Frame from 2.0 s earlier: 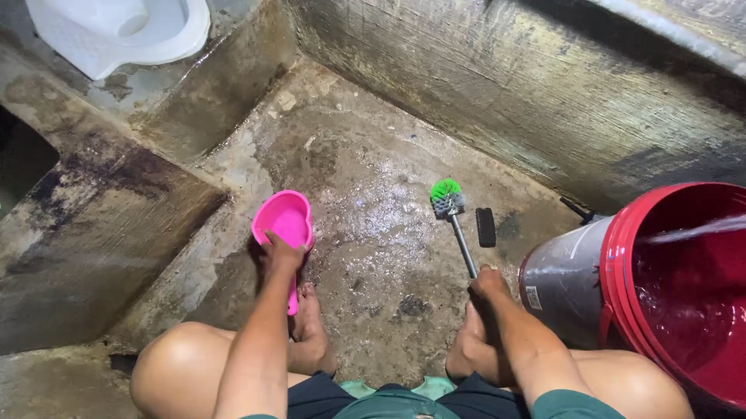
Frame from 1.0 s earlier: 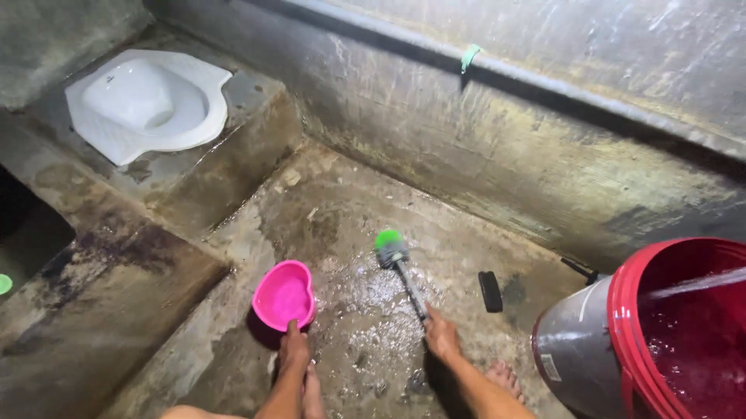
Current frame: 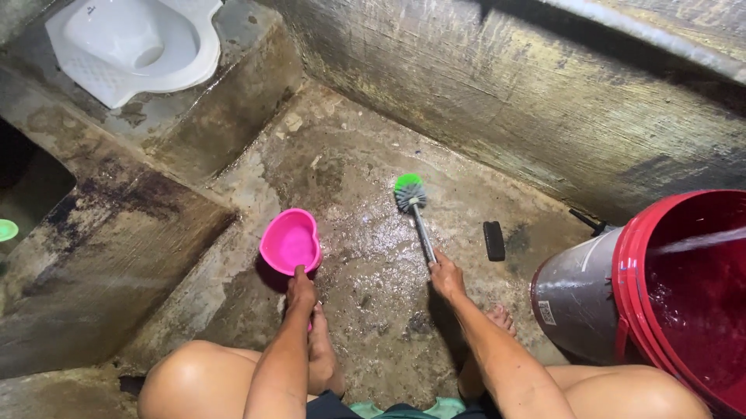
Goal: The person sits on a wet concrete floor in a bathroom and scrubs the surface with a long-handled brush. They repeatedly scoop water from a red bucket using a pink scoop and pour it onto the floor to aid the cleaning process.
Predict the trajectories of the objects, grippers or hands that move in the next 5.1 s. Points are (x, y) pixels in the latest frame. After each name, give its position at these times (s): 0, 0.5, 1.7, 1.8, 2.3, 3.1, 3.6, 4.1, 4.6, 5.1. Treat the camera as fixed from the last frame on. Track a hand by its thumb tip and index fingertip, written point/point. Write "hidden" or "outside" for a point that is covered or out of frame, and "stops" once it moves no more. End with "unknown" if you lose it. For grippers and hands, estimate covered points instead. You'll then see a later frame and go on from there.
pink heart-shaped water scoop: (291, 248) (291, 247) (290, 246) (290, 246) (289, 245) (303, 231) (330, 204) (330, 205) (327, 198) (327, 198)
long-handled grey and green scrub brush: (420, 221) (436, 215) (412, 202) (425, 202) (469, 207) (457, 203) (454, 195) (418, 191) (477, 201) (427, 193)
left hand: (303, 263)/(308, 283) (300, 260)/(299, 281) (292, 227)/(292, 208) (291, 225)/(291, 209) (309, 267)/(265, 275) (326, 259)/(320, 262) (347, 235)/(340, 237) (341, 240)/(334, 238) (338, 234)/(330, 236) (338, 219)/(328, 230)
right hand: (429, 266)/(428, 250) (446, 261)/(445, 246) (417, 243)/(419, 229) (431, 245)/(432, 231) (462, 249)/(469, 238) (453, 254)/(459, 242) (442, 244)/(449, 229) (421, 242)/(426, 226) (460, 251)/(469, 239) (422, 245)/(428, 229)

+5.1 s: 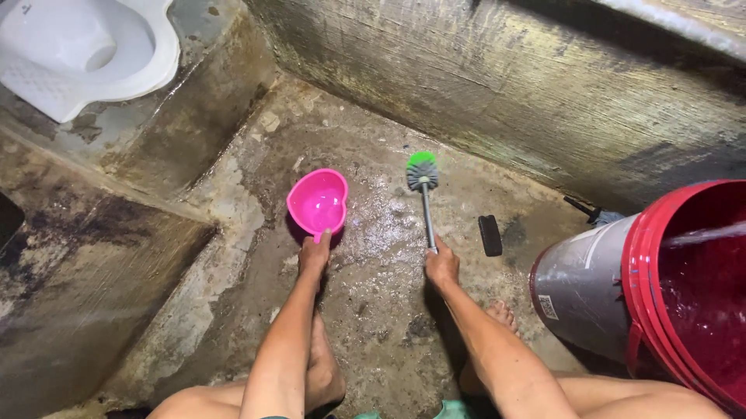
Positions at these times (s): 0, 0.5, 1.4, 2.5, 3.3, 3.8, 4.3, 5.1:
long-handled grey and green scrub brush: (425, 199) (473, 200) (441, 193) (461, 199) (431, 183) (396, 167) (437, 182) (458, 193)
right hand: (424, 255)/(428, 237) (467, 251)/(474, 237) (426, 245)/(435, 230) (450, 250)/(458, 237) (413, 226)/(423, 216) (387, 216)/(395, 203) (430, 234)/(439, 222) (434, 237)/(446, 227)

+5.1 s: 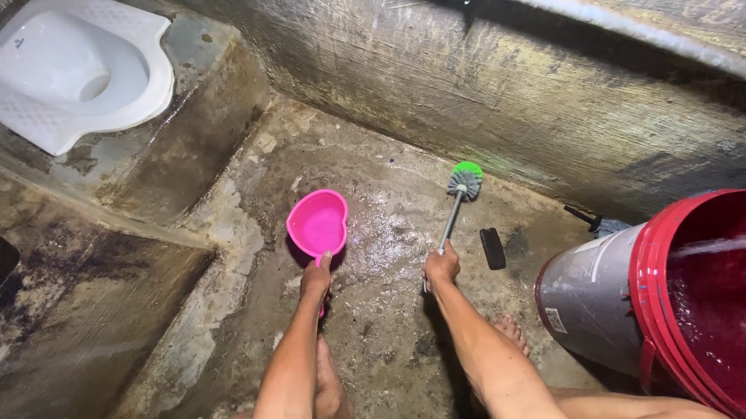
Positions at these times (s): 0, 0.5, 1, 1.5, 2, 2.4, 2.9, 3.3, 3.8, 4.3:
long-handled grey and green scrub brush: (456, 207) (434, 202) (413, 197) (406, 198) (474, 215) (436, 207) (404, 206) (443, 214) (446, 216) (407, 209)
left hand: (327, 255)/(323, 266) (326, 254)/(323, 267) (326, 255)/(322, 265) (325, 257)/(320, 268) (330, 253)/(322, 265) (327, 253)/(320, 264) (329, 254)/(322, 267) (327, 254)/(319, 264) (337, 254)/(309, 242) (339, 251)/(307, 241)
right hand: (433, 253)/(445, 242) (410, 248)/(421, 237) (397, 249)/(409, 234) (407, 253)/(413, 234) (456, 268)/(467, 254) (421, 261)/(430, 245) (403, 263)/(410, 245) (440, 273)/(447, 258) (439, 273)/(447, 256) (411, 265)/(415, 247)

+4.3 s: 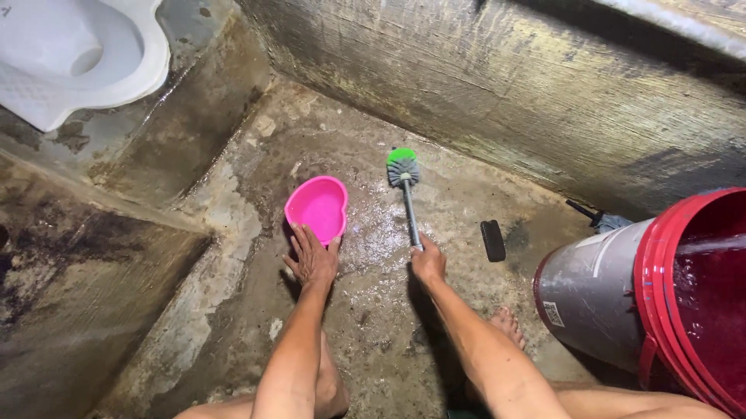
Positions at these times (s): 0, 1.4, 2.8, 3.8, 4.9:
long-handled grey and green scrub brush: (408, 196) (420, 207) (400, 203) (458, 203) (463, 202)
left hand: (337, 236)/(304, 226) (334, 238)/(303, 224) (324, 233)/(325, 260) stops
right hand: (410, 252)/(415, 235) (421, 266)/(426, 249) (401, 263)/(405, 244) (440, 255)/(450, 241) (449, 258)/(458, 244)

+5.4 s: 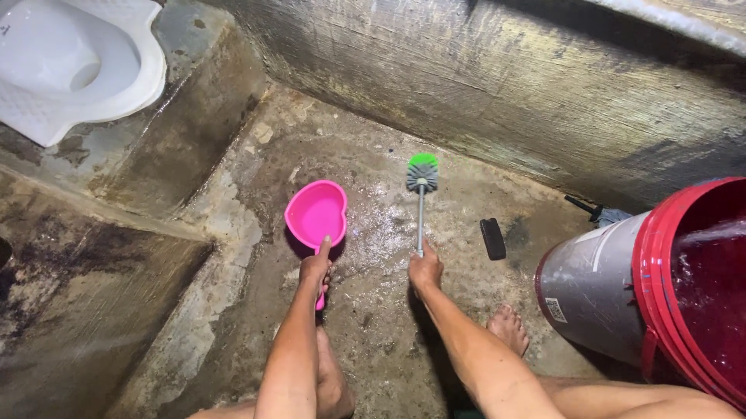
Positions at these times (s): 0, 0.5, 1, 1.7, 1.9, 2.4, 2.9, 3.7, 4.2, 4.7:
long-handled grey and green scrub brush: (421, 200) (397, 199) (478, 211) (398, 180) (382, 179) (450, 193) (426, 191) (482, 210) (464, 201) (418, 181)
right hand: (413, 258)/(421, 240) (403, 254)/(406, 236) (450, 257)/(463, 248) (393, 232)/(401, 217) (383, 229)/(388, 215) (444, 248)/(451, 237) (417, 246)/(424, 231) (474, 266)/(482, 255) (441, 251)/(453, 239) (403, 234)/(413, 219)

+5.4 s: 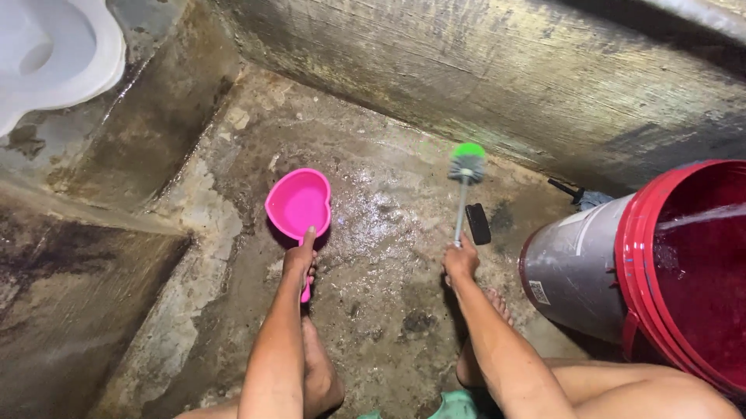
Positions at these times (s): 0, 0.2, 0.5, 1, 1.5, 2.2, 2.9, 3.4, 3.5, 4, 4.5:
long-handled grey and green scrub brush: (463, 191) (462, 195) (410, 184) (404, 179) (477, 194) (365, 181) (460, 188) (407, 180) (406, 180) (417, 181) (457, 192)
right hand: (447, 245)/(456, 232) (441, 246)/(451, 234) (400, 243)/(408, 225) (403, 237)/(409, 220) (456, 242)/(467, 233) (374, 237)/(378, 220) (438, 239)/(449, 228) (389, 233)/(401, 220) (388, 234)/(399, 220) (406, 238)/(416, 223) (436, 242)/(447, 230)

